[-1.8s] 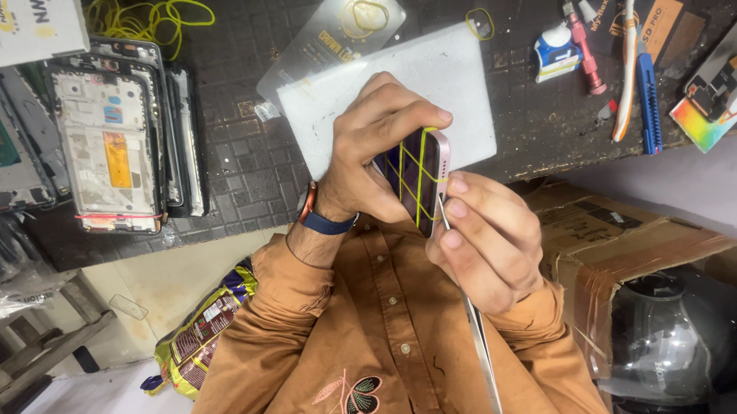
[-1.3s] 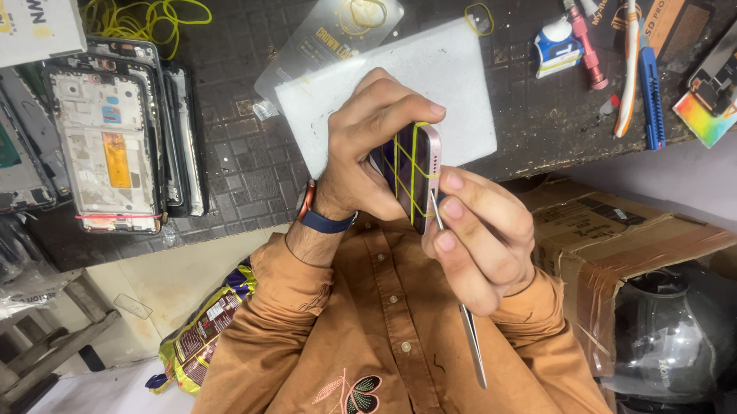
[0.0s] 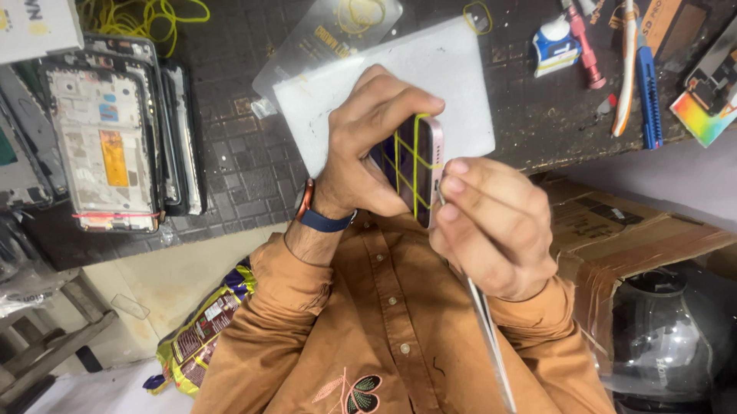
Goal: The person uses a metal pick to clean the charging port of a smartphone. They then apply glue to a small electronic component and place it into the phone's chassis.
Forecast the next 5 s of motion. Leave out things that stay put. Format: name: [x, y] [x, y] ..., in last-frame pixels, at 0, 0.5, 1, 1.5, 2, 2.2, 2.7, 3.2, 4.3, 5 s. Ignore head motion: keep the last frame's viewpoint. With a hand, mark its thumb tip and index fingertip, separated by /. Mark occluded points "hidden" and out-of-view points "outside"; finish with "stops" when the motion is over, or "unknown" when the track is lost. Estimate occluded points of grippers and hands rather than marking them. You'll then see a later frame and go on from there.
long metal tweezers (pick): [476, 297] [490, 283] [589, 250] [576, 286] [554, 238] [521, 289] [460, 292] [457, 281] [580, 254] [555, 245]
right hand: [438, 197]/[446, 214] [427, 205]/[454, 214] [508, 221]/[515, 197] [470, 194]/[476, 195] [433, 188]/[443, 178] [428, 176]/[438, 177] [424, 188]/[433, 205] [427, 193]/[434, 212] [474, 206]/[485, 186] [438, 191]/[443, 178]

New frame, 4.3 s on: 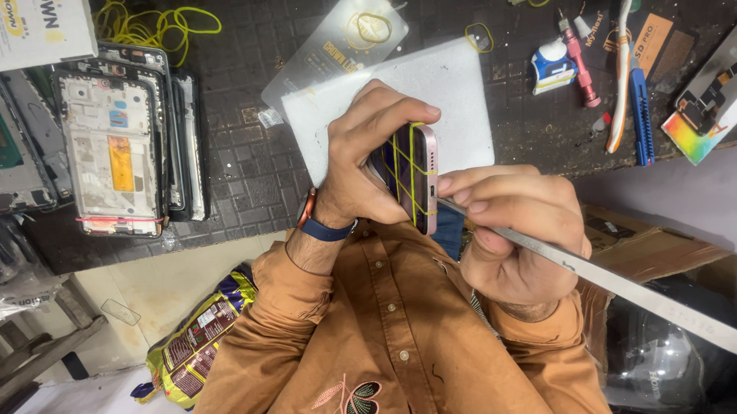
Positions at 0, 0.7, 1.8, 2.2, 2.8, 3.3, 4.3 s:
long metal tweezers (pick): [576, 266] [553, 256] [540, 291] [574, 265] [557, 289] [562, 143] [586, 218]
left hand: [447, 179]/[434, 112] [443, 190]/[432, 111] [437, 179]/[434, 108] [448, 181]/[435, 111] [443, 178]/[439, 114] [437, 181]/[446, 123] [440, 182]/[433, 114]
right hand: [475, 218]/[486, 199] [441, 203]/[446, 190] [473, 210]/[494, 210] [472, 209]/[499, 201] [448, 197]/[466, 191] [471, 192]/[458, 185] [476, 194]/[478, 189]

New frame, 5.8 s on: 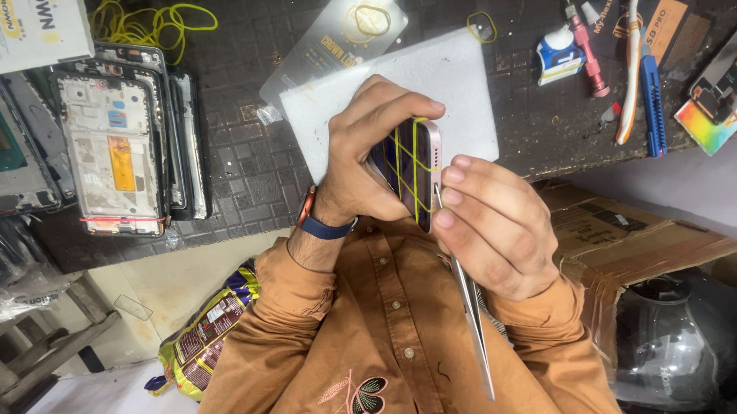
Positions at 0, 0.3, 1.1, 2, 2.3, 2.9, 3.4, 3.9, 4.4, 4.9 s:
pink smartphone wrapped in yellow rubber bands: [412, 171] [418, 169] [323, 74] [292, 90] [318, 97] [481, 129] [444, 176] [449, 191] stops
long metal tweezers (pick): [465, 290] [495, 286] [557, 118] [553, 129] [554, 122] [564, 126] [555, 113] [588, 266] [553, 305] [521, 310]
left hand: [444, 173]/[437, 107] [447, 174]/[442, 106] [378, 92]/[369, 76] [373, 89]/[377, 87] [384, 73]/[382, 61] [452, 138]/[523, 61] [456, 185]/[487, 111] [458, 182]/[483, 132] [463, 183]/[480, 134] [457, 181]/[476, 136]
right hand: [428, 206]/[443, 217] [443, 221]/[461, 215] [510, 114]/[509, 105] [506, 117]/[507, 111] [505, 118]/[505, 109] [528, 116]/[504, 103] [519, 119]/[516, 105] [529, 231]/[559, 226] [498, 247]/[530, 243] [477, 243]/[499, 249]

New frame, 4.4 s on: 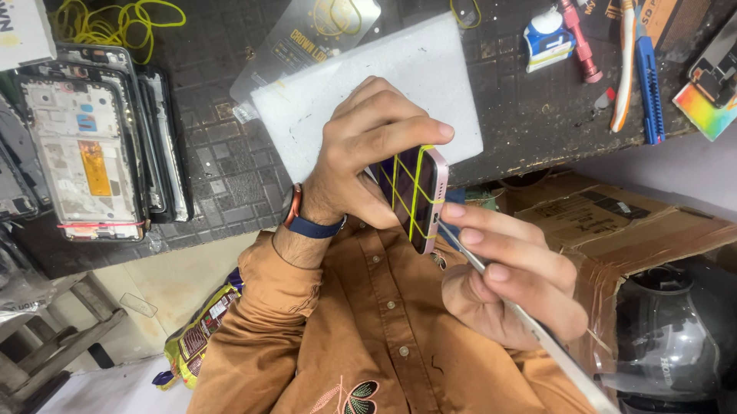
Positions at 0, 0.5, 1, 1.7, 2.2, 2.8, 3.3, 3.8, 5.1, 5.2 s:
pink smartphone wrapped in yellow rubber bands: [415, 193] [419, 191] [405, 187] [401, 186] [405, 187] [408, 189] [393, 176] stops
long metal tweezers (pick): [524, 317] [491, 323] [449, 301] [515, 308] [508, 323] [552, 287] [452, 319] [436, 303] [501, 250] [502, 272]
left hand: [436, 183]/[446, 131] [430, 180]/[444, 134] [428, 165]/[434, 125] [433, 173]/[425, 120] [430, 175]/[429, 122] [436, 184]/[435, 123] [428, 175]/[422, 111] [424, 174]/[418, 111] [436, 193]/[423, 118] [431, 184]/[425, 117]
right hand: [469, 253]/[500, 250] [447, 248]/[465, 257] [425, 228]/[448, 259] [455, 244]/[509, 252] [448, 246]/[479, 252] [458, 222]/[454, 212] [412, 227]/[421, 232] [409, 210]/[422, 240] [428, 221]/[436, 205] [417, 210]/[422, 198]

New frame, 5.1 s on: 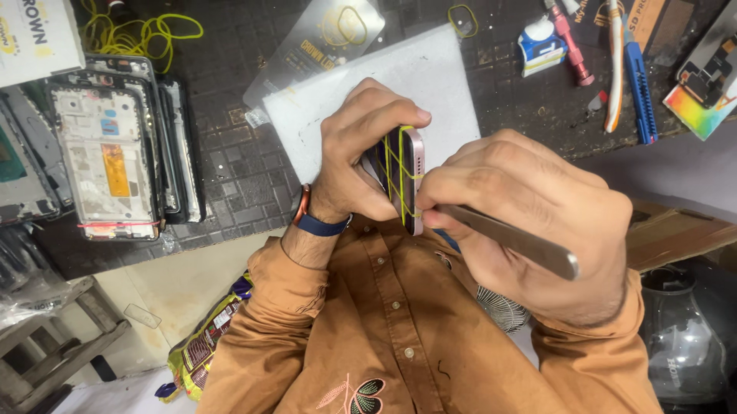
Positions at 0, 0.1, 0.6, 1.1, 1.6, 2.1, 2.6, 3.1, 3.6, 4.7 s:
long metal tweezers (pick): [497, 232] [498, 251] [533, 240] [450, 303] [508, 297] [509, 301] [508, 287] [449, 286] [571, 225] [527, 265]
left hand: [437, 190]/[423, 119] [432, 182]/[425, 118] [436, 175]/[427, 119] [424, 169]/[414, 105] [428, 176]/[414, 110] [423, 178]/[417, 117] [421, 175]/[416, 113] [424, 178]/[417, 111] [419, 180]/[415, 110] [428, 173]/[423, 113]
right hand: [429, 209]/[437, 192] [419, 198]/[423, 185] [419, 193]/[429, 190] [400, 208]/[417, 217] [437, 226]/[469, 223] [429, 216]/[447, 219] [438, 210]/[428, 203] [413, 199]/[423, 216] [471, 205]/[496, 174] [420, 205]/[436, 199]

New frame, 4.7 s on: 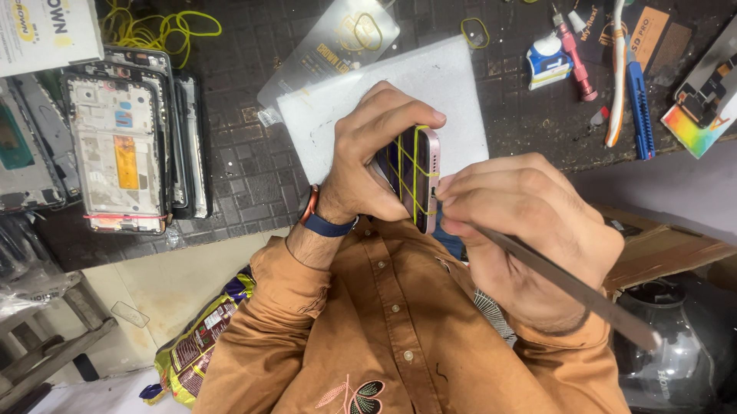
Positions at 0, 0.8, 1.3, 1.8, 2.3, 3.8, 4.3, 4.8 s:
pink smartphone wrapped in yellow rubber bands: [413, 177] [414, 175] [418, 176] [423, 147] [333, 101] [406, 193] [418, 200] [379, 182]
long metal tweezers (pick): [544, 268] [464, 286] [546, 257] [531, 139] [534, 145] [515, 155] [556, 286] [469, 93]
left hand: [440, 177]/[440, 118] [441, 178]/[437, 114] [440, 182]/[440, 116] [437, 173]/[454, 84] [385, 100]/[365, 81] [420, 182]/[424, 121] [427, 182]/[426, 138] [411, 170]/[385, 117]
right hand: [439, 206]/[456, 201] [428, 204]/[444, 227] [484, 206]/[517, 206] [469, 125]/[481, 119] [475, 124]/[489, 120] [475, 146]/[480, 133] [478, 254]/[508, 244] [438, 137]/[461, 107]

